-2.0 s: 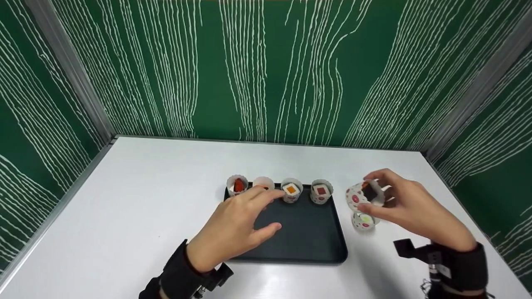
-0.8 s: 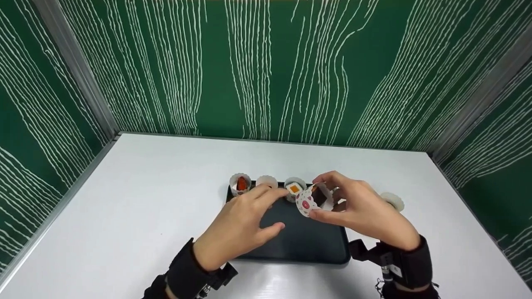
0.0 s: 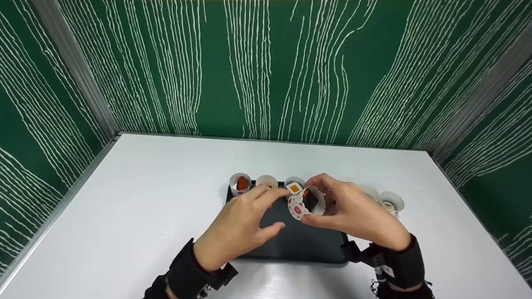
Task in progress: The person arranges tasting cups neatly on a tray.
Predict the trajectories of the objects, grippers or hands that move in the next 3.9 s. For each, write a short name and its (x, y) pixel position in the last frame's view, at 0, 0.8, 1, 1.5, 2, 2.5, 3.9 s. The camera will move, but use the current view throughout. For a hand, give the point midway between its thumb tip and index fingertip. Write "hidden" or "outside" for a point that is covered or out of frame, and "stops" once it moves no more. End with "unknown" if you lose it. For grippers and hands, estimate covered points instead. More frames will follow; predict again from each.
patterned paper cup with dark seaweed-wrapped sushi: (306, 203) (297, 209) (293, 211) (289, 209) (284, 209) (281, 210) (275, 217)
right hand: (313, 205) (303, 210) (301, 212) (300, 205) (307, 210) (304, 211) (314, 210)

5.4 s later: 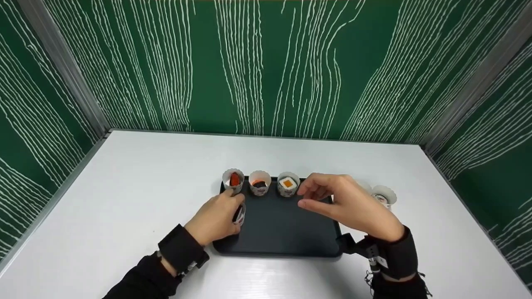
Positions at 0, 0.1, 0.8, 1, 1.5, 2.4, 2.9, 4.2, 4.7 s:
left hand: (251, 213) (251, 213) (251, 212) (253, 212) (252, 198) (253, 188) (253, 189) (253, 193) (253, 193)
right hand: (310, 200) (310, 200) (311, 200) (316, 198) (326, 192) (374, 185) (393, 191) (395, 191) (387, 188)

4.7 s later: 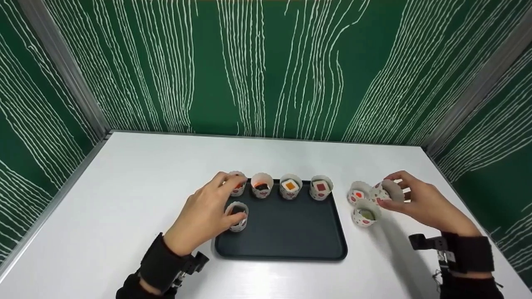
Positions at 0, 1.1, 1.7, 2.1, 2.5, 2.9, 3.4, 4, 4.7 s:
patterned paper cup with pink-centered round sushi: (387, 194) (340, 194) (326, 203) (320, 205) (315, 209) (305, 215) (302, 212) (291, 216) (285, 218)
left hand: (256, 196) (261, 200) (278, 206) (294, 209) (308, 216) (307, 214) (303, 210) (306, 213) (302, 216)
right hand: (390, 191) (347, 194) (331, 200) (324, 203) (320, 209) (312, 212) (312, 210) (316, 218) (320, 224)

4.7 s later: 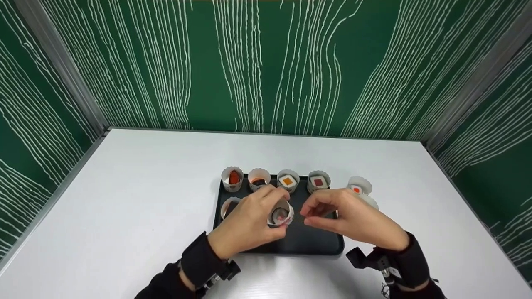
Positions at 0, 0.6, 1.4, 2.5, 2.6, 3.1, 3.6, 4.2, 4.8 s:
patterned paper cup with pink-centered round sushi: (280, 213) (270, 210) (266, 209) (262, 207) stops
left hand: (298, 211) (285, 209) (280, 208) (286, 206) (287, 205) (284, 198) (271, 190) (260, 187) (259, 187)
right hand: (315, 219) (322, 215) (324, 215) (324, 216) (325, 216) (323, 213) (324, 208) (346, 192) (378, 205)

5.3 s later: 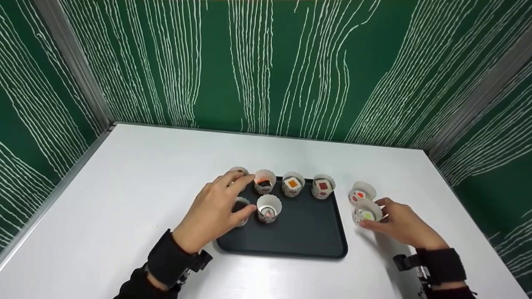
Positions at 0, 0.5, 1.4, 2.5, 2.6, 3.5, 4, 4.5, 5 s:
patterned paper cup with green-centered sushi: (367, 213) (367, 213) (366, 211) (335, 209) (333, 210) (324, 212) (318, 210) (315, 212) (314, 213)
left hand: (266, 190) (266, 191) (271, 196) (319, 207) (321, 207) (324, 211) (323, 209) (325, 209) (333, 212)
right hand: (378, 214) (375, 211) (372, 210) (341, 208) (338, 209) (331, 211) (335, 210) (338, 214) (337, 218)

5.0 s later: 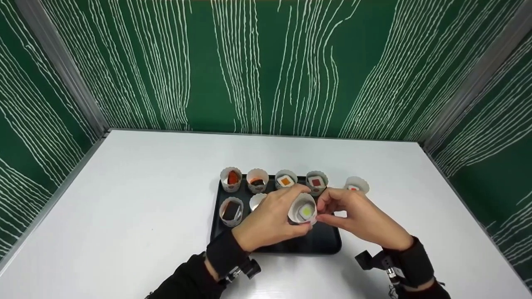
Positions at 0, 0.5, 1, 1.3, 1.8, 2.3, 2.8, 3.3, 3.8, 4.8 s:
patterned paper cup with green-centered sushi: (303, 209) (301, 212) (300, 209) (299, 209) (296, 208) stops
left hand: (323, 208) (319, 212) (315, 209) (311, 210) (307, 209) (310, 207) (313, 198) (299, 192) (283, 194) (282, 194)
right hand: (328, 214) (327, 219) (347, 207) (348, 206) (349, 205) (349, 205) (348, 205) (347, 203) (348, 201) (361, 180)

